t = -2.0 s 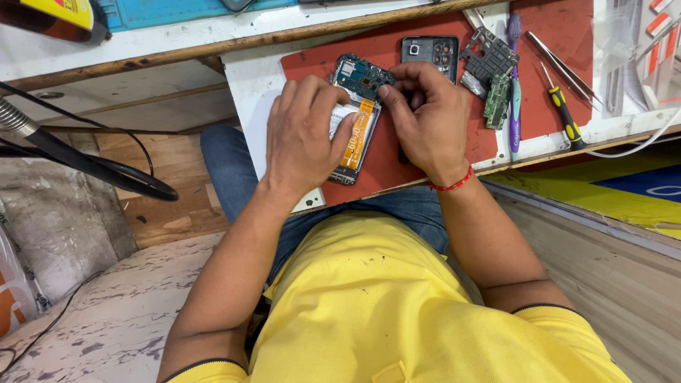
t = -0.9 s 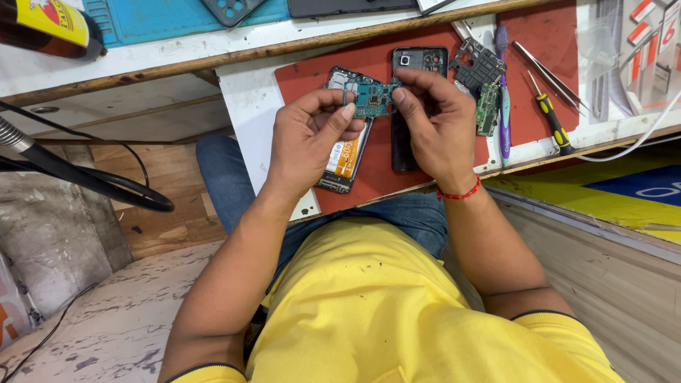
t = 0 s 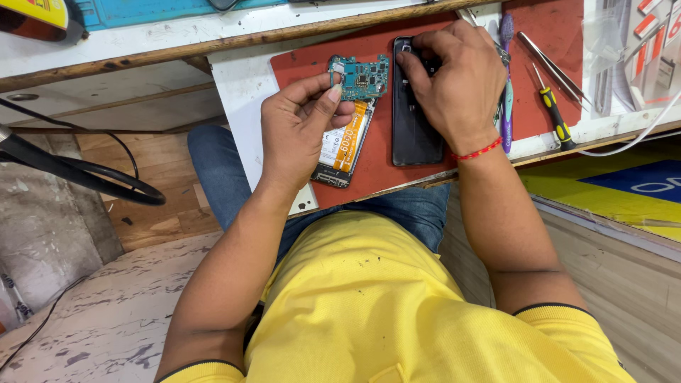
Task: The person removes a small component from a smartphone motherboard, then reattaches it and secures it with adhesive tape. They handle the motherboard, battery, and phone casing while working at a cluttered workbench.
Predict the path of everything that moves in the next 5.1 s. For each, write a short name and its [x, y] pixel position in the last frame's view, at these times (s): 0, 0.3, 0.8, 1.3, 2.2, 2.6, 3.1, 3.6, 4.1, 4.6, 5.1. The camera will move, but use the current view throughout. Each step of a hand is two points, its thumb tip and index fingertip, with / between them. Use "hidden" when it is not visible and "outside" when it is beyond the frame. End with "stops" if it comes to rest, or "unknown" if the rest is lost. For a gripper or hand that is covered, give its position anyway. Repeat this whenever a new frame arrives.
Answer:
teal smartphone motherboard: [360, 78] [361, 79] [368, 91] [368, 101] [342, 76] [345, 76] [350, 83] [350, 92] [345, 73] stops
large square camera module: hidden hidden [399, 84] [390, 86] [373, 89] [380, 84] [381, 77] [380, 79] [373, 82] hidden hidden
left hand: [335, 91]/[339, 77] [336, 90]/[340, 76] [337, 88]/[341, 70] [343, 96]/[363, 87] [343, 93]/[351, 88] [339, 90]/[348, 86] [326, 102]/[337, 69] [325, 108]/[336, 76] [344, 87]/[348, 83] [346, 89]/[349, 83] [346, 93]/[350, 85]
right hand: [407, 56]/[418, 45] [416, 61]/[422, 51] [404, 81]/[397, 71] [390, 100]/[388, 83] [389, 91]/[387, 76] [388, 90]/[388, 73] [390, 83]/[388, 72] [385, 88]/[387, 73] [379, 87]/[379, 73] [372, 88]/[369, 77] [369, 91]/[368, 79]

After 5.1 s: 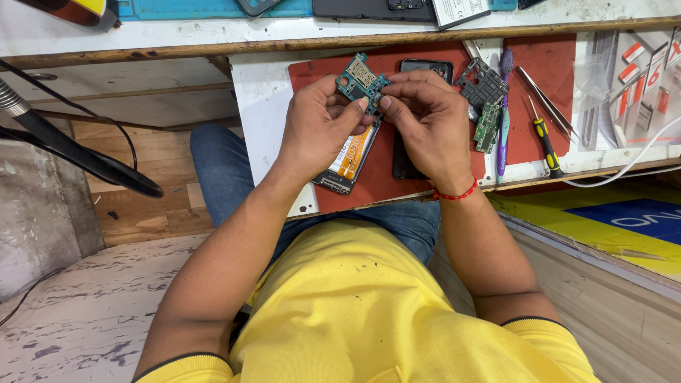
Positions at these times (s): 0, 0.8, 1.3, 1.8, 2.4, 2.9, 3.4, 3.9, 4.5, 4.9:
teal smartphone motherboard: [362, 83] [362, 84] [364, 85] [359, 85] [363, 86] [368, 86] [360, 85] [396, 117] [376, 100] [375, 99]
large square camera module: hidden hidden hidden hidden hidden hidden hidden [394, 103] [361, 88] [361, 89]
left hand: [363, 102]/[367, 95] [366, 101]/[369, 93] [371, 105]/[370, 96] [369, 104]/[369, 93] [368, 101]/[371, 94] [369, 103]/[376, 98] [361, 98]/[366, 84] [377, 131]/[377, 93] [357, 104]/[358, 80] [357, 105]/[357, 80]
right hand: [385, 101]/[385, 90] [387, 101]/[385, 92] [385, 101]/[386, 91] [373, 95]/[386, 73] [370, 97]/[391, 64] [377, 102]/[406, 70] [401, 100]/[421, 70] [403, 117]/[403, 89] [441, 98]/[440, 85] [432, 100]/[432, 88]

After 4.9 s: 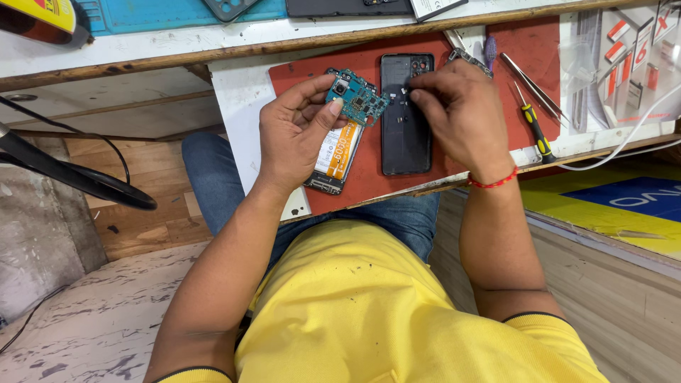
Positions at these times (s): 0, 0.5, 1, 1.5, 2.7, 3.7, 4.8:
teal smartphone motherboard: [356, 98] [357, 102] [354, 101] [352, 99] [356, 116] [342, 96] [338, 102]
large square camera module: [340, 88] [342, 91] [339, 89] [337, 89] [358, 103] hidden hidden
left hand: [337, 105]/[336, 79] [338, 107]/[339, 81] [333, 105]/[335, 79] [332, 103]/[334, 76] [347, 102]/[342, 86] [337, 105]/[355, 74] [350, 107]/[354, 97]
right hand: [416, 94]/[415, 81] [416, 91]/[412, 81] [441, 75]/[439, 62] [392, 101]/[394, 85] [387, 102]/[396, 88] [377, 103]/[386, 86] [391, 99]/[380, 90]

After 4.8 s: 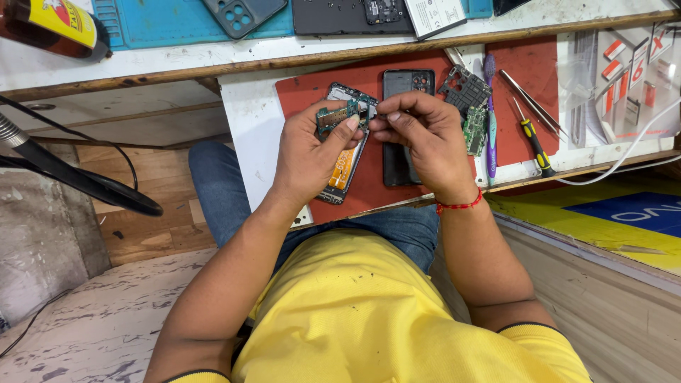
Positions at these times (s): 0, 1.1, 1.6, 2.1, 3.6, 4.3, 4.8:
teal smartphone motherboard: [343, 117] [360, 121] [351, 124] [339, 122] [351, 134] stops
large square camera module: hidden hidden [367, 120] [358, 120] [354, 117] [352, 113] [349, 115]
small camera module: [373, 115] [393, 106] [381, 119] [378, 119] [363, 128] [387, 141] [404, 151]
left hand: [354, 121]/[357, 112] [341, 140]/[361, 113] [359, 140]/[358, 103] [344, 129]/[340, 105] [340, 134]/[336, 89] [339, 133]/[327, 83] [337, 135]/[328, 86]
right hand: [393, 115]/[383, 106] [403, 112]/[401, 101] [386, 126]/[386, 109] [387, 124]/[384, 113] [374, 134]/[372, 125] [422, 108]/[420, 99] [413, 148]/[415, 139]

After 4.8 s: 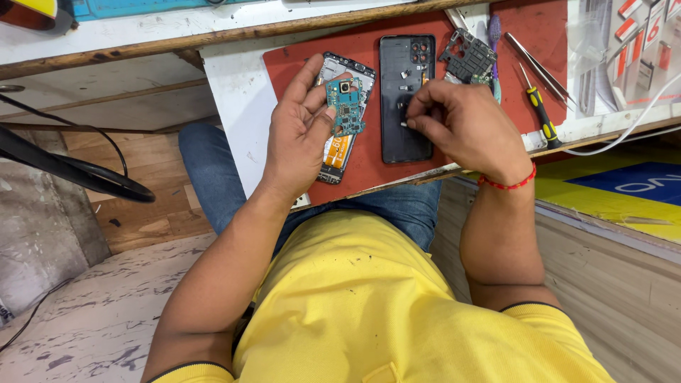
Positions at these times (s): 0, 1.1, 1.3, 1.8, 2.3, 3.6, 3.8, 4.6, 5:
teal smartphone motherboard: [345, 105] [358, 113] [351, 119] [336, 134] [341, 114] [349, 98] [351, 99] [351, 107] [357, 108]
large square camera module: [345, 86] [359, 93] hidden hidden hidden hidden hidden hidden hidden
small camera module: hidden [387, 97] [382, 97] [360, 120] [364, 101] [369, 86] [369, 87] hidden hidden
left hand: [332, 109]/[320, 54] [348, 106]/[350, 94] [340, 105]/[355, 87] [346, 104]/[363, 79] [308, 82]/[346, 92] [360, 102]/[365, 94] [365, 105]/[365, 97] [362, 109]/[360, 104] [361, 114]/[365, 103]
right hand: [414, 121]/[416, 112] [393, 104]/[392, 90] [389, 104]/[386, 89] [369, 122]/[363, 111] [374, 108]/[373, 101] [375, 93]/[376, 78] [376, 92]/[378, 79] [371, 104]/[382, 83] [373, 102]/[382, 78]

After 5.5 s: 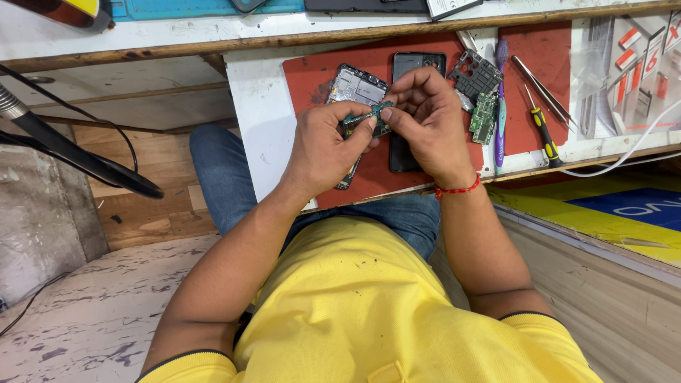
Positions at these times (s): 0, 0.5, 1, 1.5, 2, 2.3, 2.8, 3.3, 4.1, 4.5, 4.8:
teal smartphone motherboard: [370, 117] [370, 116] [370, 116] [370, 120] [371, 97] [386, 111] [370, 105] [368, 100] [373, 107] [376, 110] [369, 107]
large square camera module: hidden hidden hidden hidden hidden [394, 97] [376, 92] [358, 88] [366, 92] [369, 95] [361, 90]
small camera module: hidden hidden hidden hidden hidden hidden [412, 138] [411, 137] [408, 105] [414, 102] [502, 83]
small camera module: hidden hidden hidden hidden hidden hidden hidden [365, 79] [374, 86] [377, 88] [369, 84]
left hand: [373, 121]/[379, 117] [372, 119]/[376, 115] [374, 120]/[380, 115] [375, 126]/[380, 121] [371, 119]/[374, 92] [382, 149]/[385, 105] [359, 111]/[363, 94] [361, 111]/[363, 96] [367, 121]/[367, 102] [370, 122]/[369, 106] [363, 118]/[361, 99]
right hand: [384, 111]/[398, 87] [387, 111]/[403, 88] [385, 111]/[405, 90] [383, 116]/[411, 94] [388, 133]/[393, 118] [384, 131]/[383, 121] [426, 115]/[427, 94] [414, 139]/[417, 124] [408, 114]/[413, 98] [414, 108]/[416, 94] [505, 87]/[517, 81]

